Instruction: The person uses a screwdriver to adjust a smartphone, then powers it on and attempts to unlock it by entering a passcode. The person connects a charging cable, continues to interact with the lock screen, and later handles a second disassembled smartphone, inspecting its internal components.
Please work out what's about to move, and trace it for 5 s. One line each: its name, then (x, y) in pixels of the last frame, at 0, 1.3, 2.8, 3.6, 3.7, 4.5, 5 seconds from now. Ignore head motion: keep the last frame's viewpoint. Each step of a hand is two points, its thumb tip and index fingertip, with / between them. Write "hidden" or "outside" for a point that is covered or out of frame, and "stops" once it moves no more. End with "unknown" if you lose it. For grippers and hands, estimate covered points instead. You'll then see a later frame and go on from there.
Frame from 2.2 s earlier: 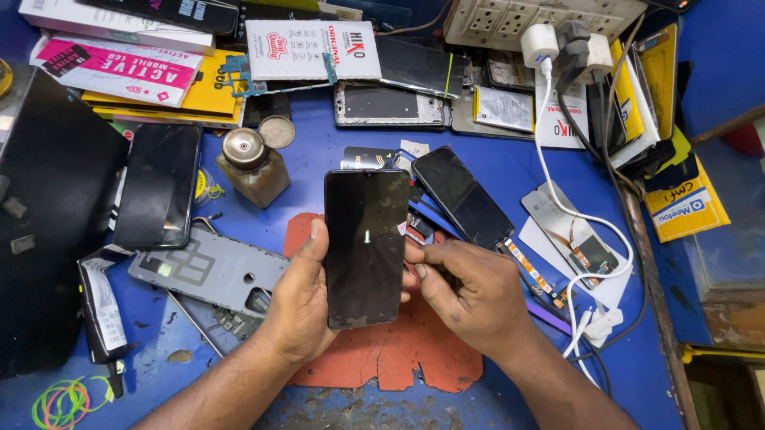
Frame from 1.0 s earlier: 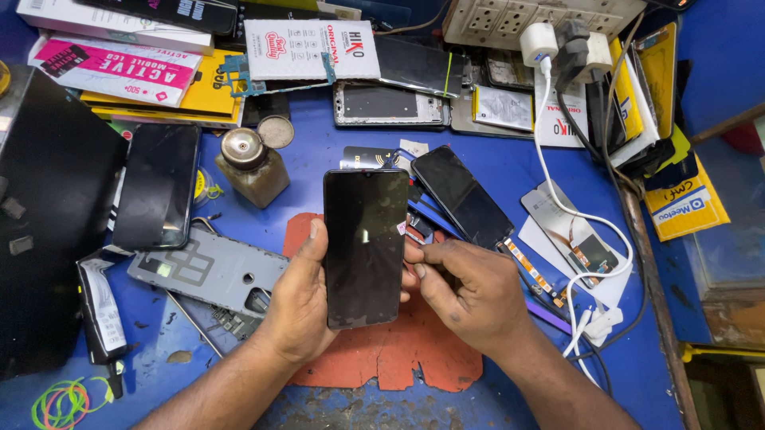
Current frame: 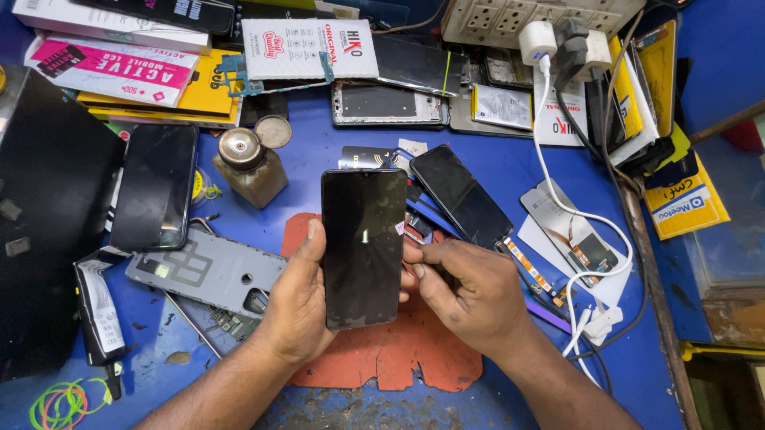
black smartphone with open back: (362, 248) (365, 247) (370, 250) (385, 248) (392, 239) (400, 233) (392, 245)
left hand: (310, 219)/(396, 231) (312, 219)/(398, 230) (319, 221)/(403, 232) (330, 227)/(408, 227) (348, 235)/(399, 230) (384, 254)/(381, 254) (346, 231)/(369, 261)
right hand: (421, 267)/(416, 253) (423, 266)/(419, 252) (439, 251)/(434, 242) (407, 292)/(396, 261) (411, 286)/(401, 255) (416, 278)/(407, 251) (409, 288)/(402, 263)

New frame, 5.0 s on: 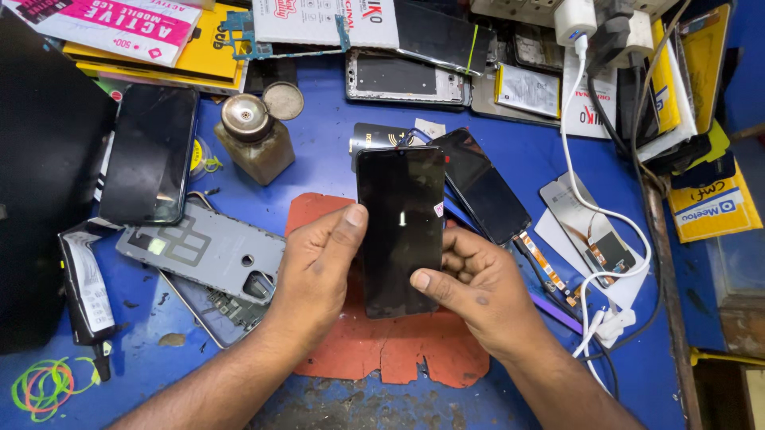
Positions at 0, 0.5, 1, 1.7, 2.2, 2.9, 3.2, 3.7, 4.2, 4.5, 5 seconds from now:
black smartphone with open back: (402, 232) (413, 214) (369, 235) (378, 242) (369, 237) (376, 232) (376, 229) (429, 212) stops
left hand: (354, 214)/(376, 248) (411, 266)/(395, 184) (391, 251)/(398, 187) (391, 253)/(399, 189) (375, 240)/(393, 184) (391, 245)/(380, 173) (394, 252)/(378, 172) (390, 230)/(382, 213) (360, 200)/(366, 205) stops
right hand: (417, 278)/(410, 251) (432, 264)/(442, 233) (422, 284)/(429, 265) (479, 244)/(476, 226) (484, 241)/(477, 224) (393, 302)/(415, 230) (399, 296)/(417, 231) (444, 274)/(463, 212) (443, 269)/(454, 216) (443, 267)/(458, 214) (446, 271)/(461, 212)

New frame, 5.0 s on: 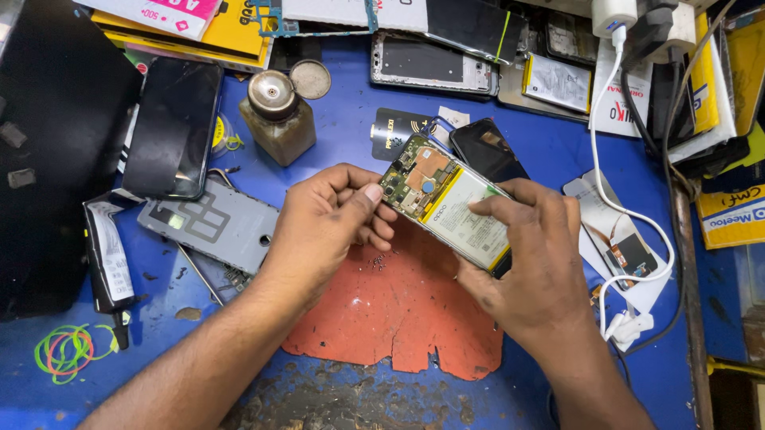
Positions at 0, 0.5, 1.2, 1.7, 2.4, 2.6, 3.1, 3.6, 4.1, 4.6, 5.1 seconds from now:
black smartphone with open back: (452, 205) (495, 185) (471, 190) (411, 230) (409, 229) (404, 223) (394, 205) (392, 203) (386, 197) (404, 213) (397, 206)
left hand: (375, 189)/(388, 195) (381, 250)/(390, 245) (402, 218)/(418, 205) (349, 195)/(440, 197) (360, 186)/(454, 210) (356, 185)/(444, 203) (336, 174)/(429, 188) (334, 170)/(430, 181) (330, 170)/(420, 174) (351, 188)/(416, 186) (341, 177)/(427, 191)
right hand: (462, 263)/(482, 203) (491, 247)/(527, 187) (539, 226)/(461, 190) (462, 239)/(410, 230) (452, 244)/(424, 237) (452, 243)/(437, 236) (462, 248)/(458, 234) (453, 254)/(448, 239) (425, 283)/(406, 253) (433, 270)/(416, 233) (425, 277)/(429, 246)

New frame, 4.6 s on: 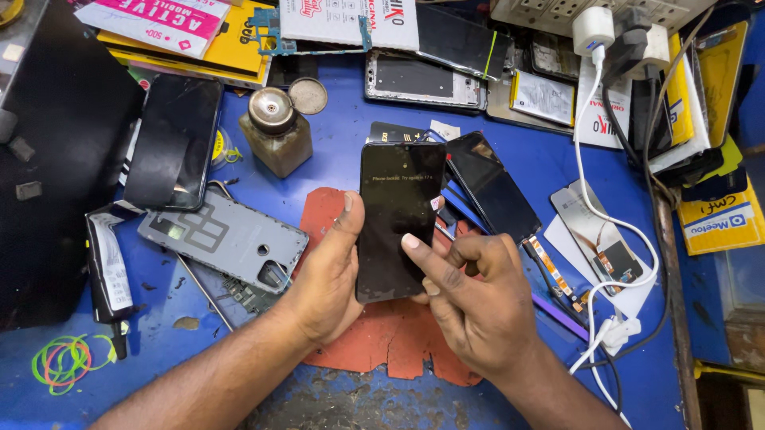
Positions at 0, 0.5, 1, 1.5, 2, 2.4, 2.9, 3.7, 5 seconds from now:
black smartphone with open back: (398, 222) (392, 215) (394, 219) (394, 220) (381, 218) (387, 221) (393, 229) (386, 221) (389, 223)
left hand: (347, 199)/(410, 196) (338, 188)/(420, 202) (341, 188)/(426, 197) (339, 191)/(425, 204) (328, 188)/(416, 199) (339, 192)/(412, 205) (346, 205)/(411, 216) (339, 197)/(409, 206) (340, 196)/(410, 210)
right hand: (426, 277)/(410, 242) (419, 284)/(422, 254) (397, 312)/(425, 289) (394, 310)/(432, 290) (395, 306)/(422, 284) (427, 283)/(408, 253) (419, 281)/(404, 249) (432, 279)/(415, 246) (426, 276)/(422, 251)

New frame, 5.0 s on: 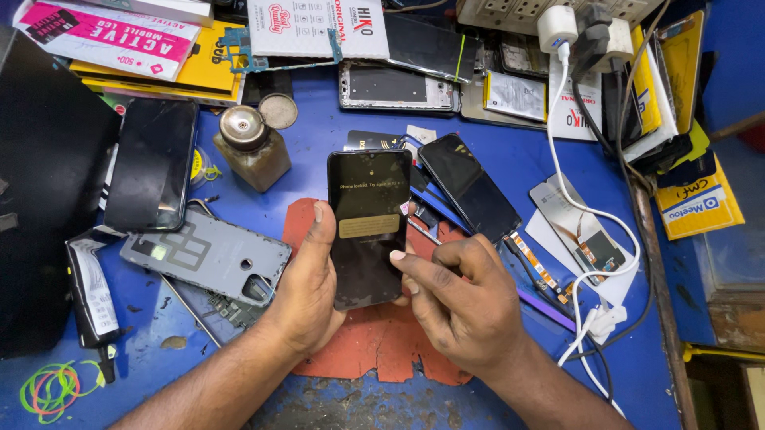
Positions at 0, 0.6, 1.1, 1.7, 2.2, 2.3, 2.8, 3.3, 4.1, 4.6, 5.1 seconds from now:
black smartphone with open back: (368, 229) (367, 230) (366, 230) (366, 229) (367, 228) (367, 228) (354, 219) (355, 218) (359, 218) stops
left hand: (317, 207)/(390, 215) (316, 208)/(387, 215) (315, 208)/(387, 214) (316, 208)/(387, 211) (316, 208)/(388, 216) (317, 207)/(389, 215) (298, 198)/(385, 197) (299, 196)/(387, 195) (302, 194)/(392, 191) (302, 195)/(393, 194) (309, 200)/(394, 195)
right hand: (408, 279)/(400, 255) (406, 280)/(398, 258) (405, 280)/(398, 258) (405, 279)/(397, 257) (410, 278)/(400, 257) (410, 278)/(402, 257) (400, 310)/(372, 285) (388, 320)/(353, 296) (411, 290)/(389, 268) stops

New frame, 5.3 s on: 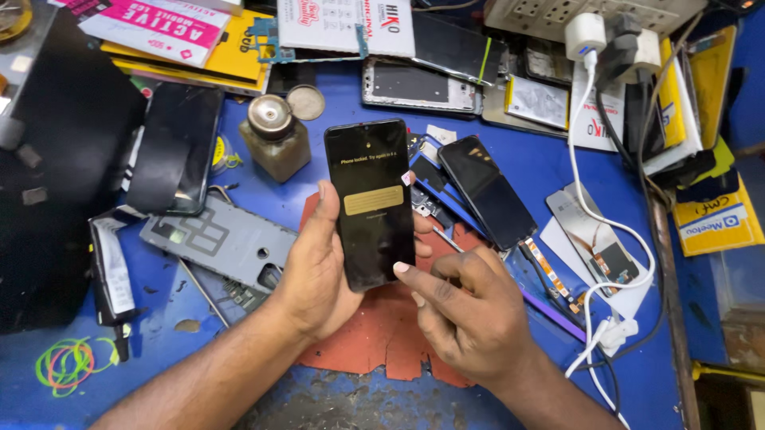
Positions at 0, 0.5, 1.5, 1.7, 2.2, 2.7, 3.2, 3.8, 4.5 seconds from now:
black smartphone with open back: (372, 205) (377, 205) (375, 206) (370, 202) (366, 199) (374, 202) (374, 203) (377, 204) (391, 216)
left hand: (318, 182)/(406, 182) (324, 183)/(409, 179) (322, 183)/(408, 179) (316, 179)/(404, 175) (308, 176)/(398, 176) (317, 180)/(405, 176) (318, 181)/(404, 175) (321, 181)/(407, 178) (336, 196)/(412, 194)
right hand: (421, 292)/(403, 268) (402, 317)/(369, 286) (419, 300)/(396, 270) (433, 292)/(409, 265) (450, 289)/(424, 262) (408, 312)/(379, 281) (420, 296)/(399, 267) (444, 275)/(426, 253) (424, 283)/(417, 245)

